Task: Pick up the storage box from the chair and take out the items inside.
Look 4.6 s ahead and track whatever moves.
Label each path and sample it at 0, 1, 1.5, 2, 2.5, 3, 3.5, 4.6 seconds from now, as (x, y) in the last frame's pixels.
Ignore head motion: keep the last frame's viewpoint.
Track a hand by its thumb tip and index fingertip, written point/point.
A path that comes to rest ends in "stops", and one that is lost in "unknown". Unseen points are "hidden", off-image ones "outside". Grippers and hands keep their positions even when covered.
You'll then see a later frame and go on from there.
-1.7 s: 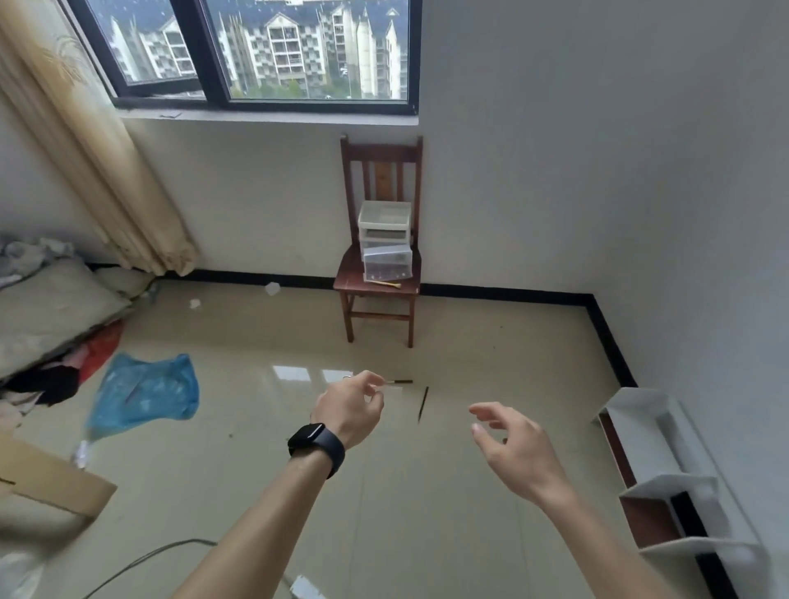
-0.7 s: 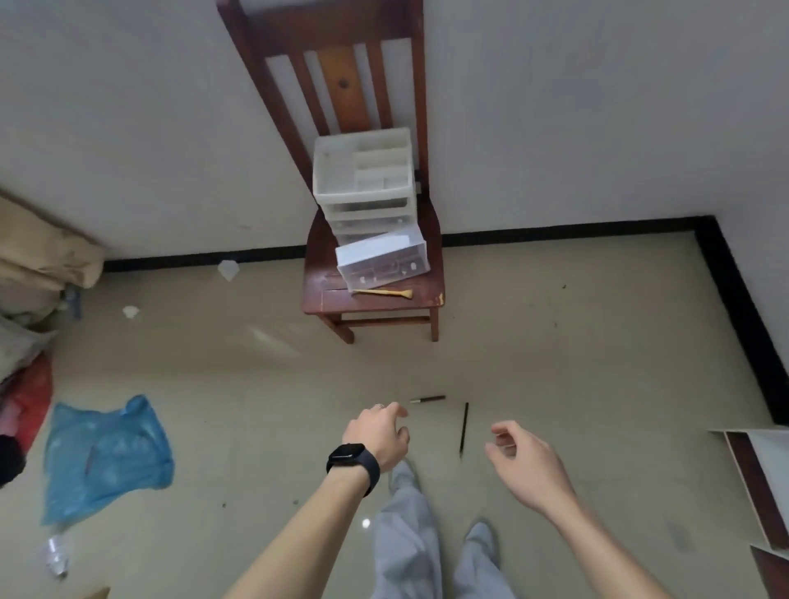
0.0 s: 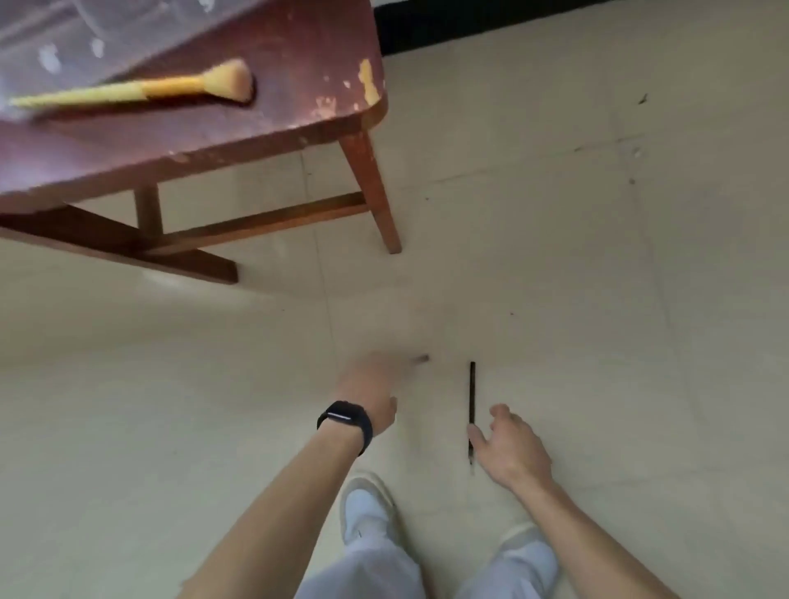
reddish-brown cosmetic pen with silver end: (412, 361) (242, 366) outside outside outside outside hidden hidden
long black makeup pencil: (472, 411) (457, 406) (72, 16) (159, 97) (220, 135) hidden hidden hidden
yellow makeup brush with pale bristles: (138, 90) (138, 90) (138, 90) (129, 105) (209, 143) hidden hidden hidden
left hand: (392, 395)/(390, 355) (188, 415)/(202, 414) outside outside outside outside unknown
right hand: (470, 422)/(490, 415) (477, 451)/(448, 408) outside (142, 86)/(164, 76) (217, 142)/(245, 142) unknown

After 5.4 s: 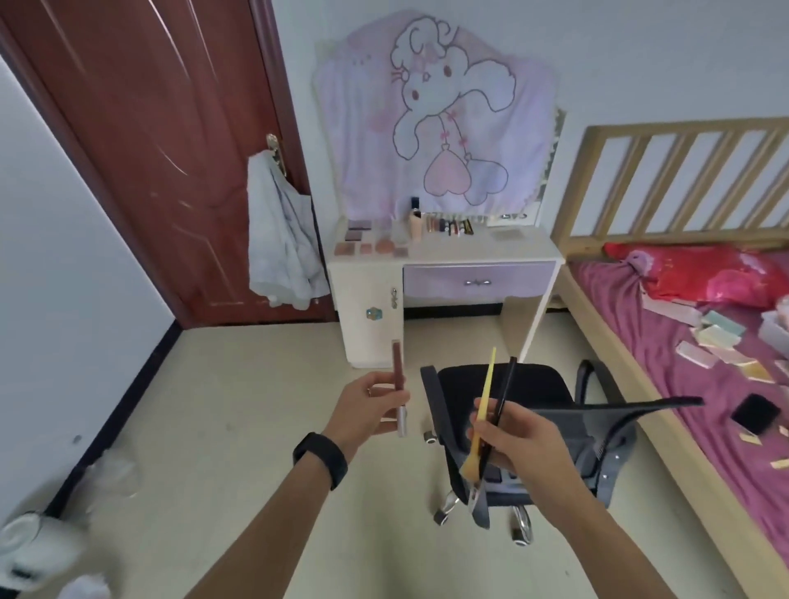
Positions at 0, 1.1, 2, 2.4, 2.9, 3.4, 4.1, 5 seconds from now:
reddish-brown cosmetic pen with silver end: (399, 388) (398, 230) (390, 224) (404, 235) (398, 227) (392, 228) (437, 220) (472, 218)
long black makeup pencil: (494, 429) (411, 247) (413, 251) (413, 251) (408, 246) (413, 252) (445, 234) (476, 230)
yellow makeup brush with pale bristles: (481, 417) (405, 242) (409, 251) (411, 249) stops
left hand: (408, 393)/(406, 382) (400, 239)/(401, 239) (391, 234)/(393, 231) (404, 246)/(407, 244) (400, 239)/(400, 237) (394, 237)/(394, 236) (437, 226)/(435, 227) (456, 228)/(458, 228)
right hand: (477, 427)/(474, 408) (403, 242)/(401, 241) (415, 242)/(414, 249) (410, 246)/(413, 250) (409, 255)/(411, 248) (412, 242)/(415, 243) (438, 224)/(435, 228) (473, 227)/(475, 226)

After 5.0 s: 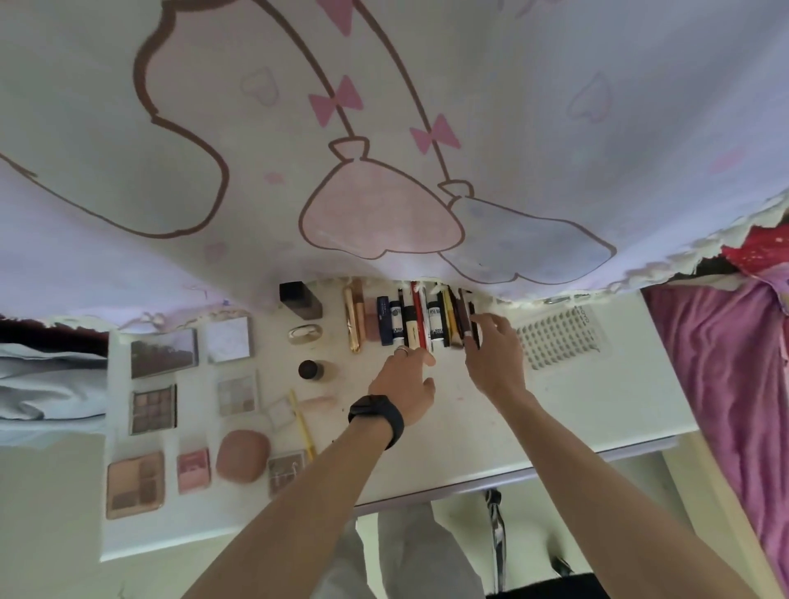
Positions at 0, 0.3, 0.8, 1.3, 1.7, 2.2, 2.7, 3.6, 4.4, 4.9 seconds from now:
reddish-brown cosmetic pen with silver end: (466, 316) (480, 325) (480, 325) (480, 325) (480, 325) (480, 325) (480, 325) hidden hidden hidden
long black makeup pencil: (476, 329) (485, 332) (502, 338) (502, 338) (502, 338) (502, 338) (502, 338) hidden hidden hidden
yellow makeup brush with dark bristles: (451, 316) (449, 310) (450, 366) (375, 472) (312, 450) (310, 451) (313, 455) hidden hidden hidden
left hand: (429, 373)/(433, 356) (423, 375)/(427, 359) (411, 417)/(417, 407) (318, 478)/(331, 460) (274, 490)/(302, 452) (267, 494)/(302, 451) (290, 499)/(320, 473) unknown
right hand: (471, 336)/(473, 318) (462, 321)/(462, 326) (457, 398)/(461, 404) (375, 505)/(386, 512) (318, 472)/(337, 481) (320, 478)/(324, 472) (339, 515)/(348, 492) unknown

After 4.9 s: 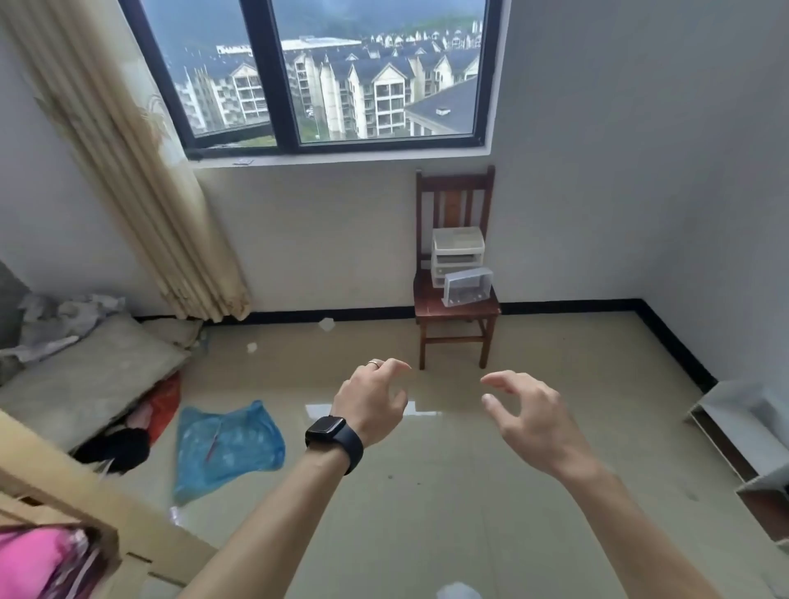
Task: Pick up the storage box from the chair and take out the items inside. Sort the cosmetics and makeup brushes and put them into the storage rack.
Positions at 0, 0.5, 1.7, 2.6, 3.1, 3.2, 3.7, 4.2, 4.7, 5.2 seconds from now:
left hand: (401, 388)/(407, 367) (450, 279)/(451, 274) (454, 278)/(456, 271) (445, 257)/(450, 250) (440, 259)/(450, 251) (438, 257)/(450, 250) (440, 257)/(448, 244) (397, 264)/(387, 258) (324, 440)/(292, 450) outside
right hand: (486, 399)/(480, 385) (495, 278)/(490, 274) (474, 293)/(478, 304) (473, 280)/(470, 282) (458, 263)/(459, 266) (458, 257)/(458, 262) (462, 255)/(457, 249) (413, 228)/(404, 231) (308, 366)/(301, 379) outside

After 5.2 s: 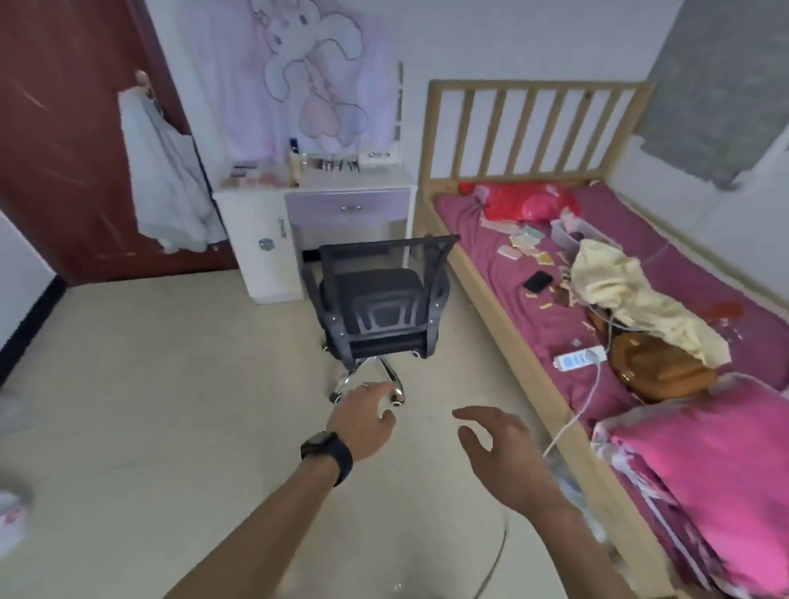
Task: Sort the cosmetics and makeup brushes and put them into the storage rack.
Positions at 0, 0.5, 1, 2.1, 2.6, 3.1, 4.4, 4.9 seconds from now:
left hand: (387, 411)/(395, 385) (269, 268)/(270, 249) (215, 161)/(219, 149) (297, 137)/(306, 133) (324, 137)/(333, 135) (361, 159)/(364, 159) (378, 165)/(371, 158) (371, 158)/(370, 160)
right hand: (462, 431)/(451, 414) (340, 250)/(329, 245) (285, 156)/(280, 152) (317, 137)/(316, 135) (343, 139)/(342, 137) (376, 165)/(380, 161) (382, 159)/(384, 159) (371, 157)/(376, 154)

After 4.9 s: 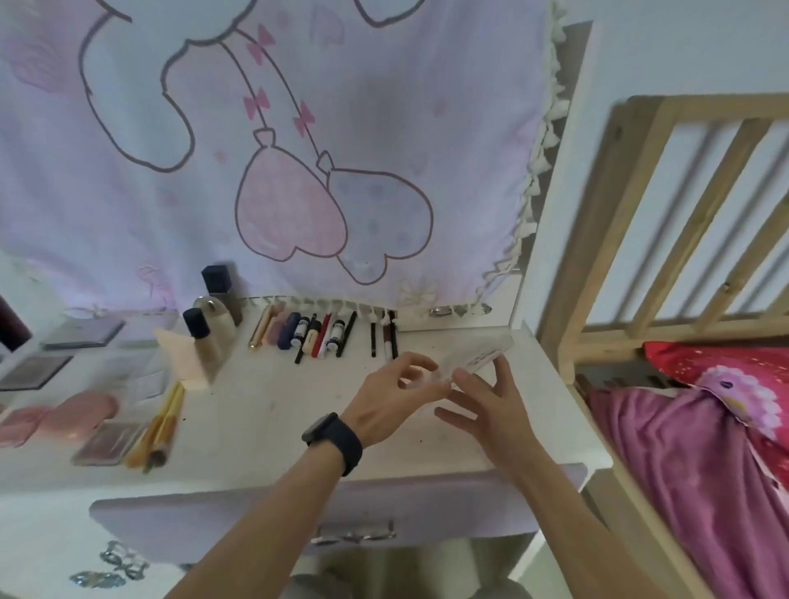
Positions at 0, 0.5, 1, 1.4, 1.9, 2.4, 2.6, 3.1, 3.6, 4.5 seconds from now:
clear false eyelash case: (469, 364) (469, 347) (471, 360) (464, 369) (460, 377) (460, 374) (463, 358) (468, 370) (465, 379) (434, 375)
left hand: (449, 379)/(440, 367) (451, 355)/(448, 347) (471, 362)/(471, 345) (463, 372)/(465, 350) (468, 374)/(471, 338) (456, 375)/(440, 322) (431, 370)/(431, 349) (473, 377)/(466, 348) (470, 383)/(454, 328) (430, 370)/(430, 338)
right hand: (450, 373)/(463, 346) (453, 354)/(471, 330) (465, 357)/(480, 329) (460, 362)/(477, 324) (464, 368)/(470, 330) (466, 361)/(468, 348) (471, 355)/(481, 344) (461, 357)/(470, 329) (466, 359)/(451, 336) (432, 388)/(427, 351)

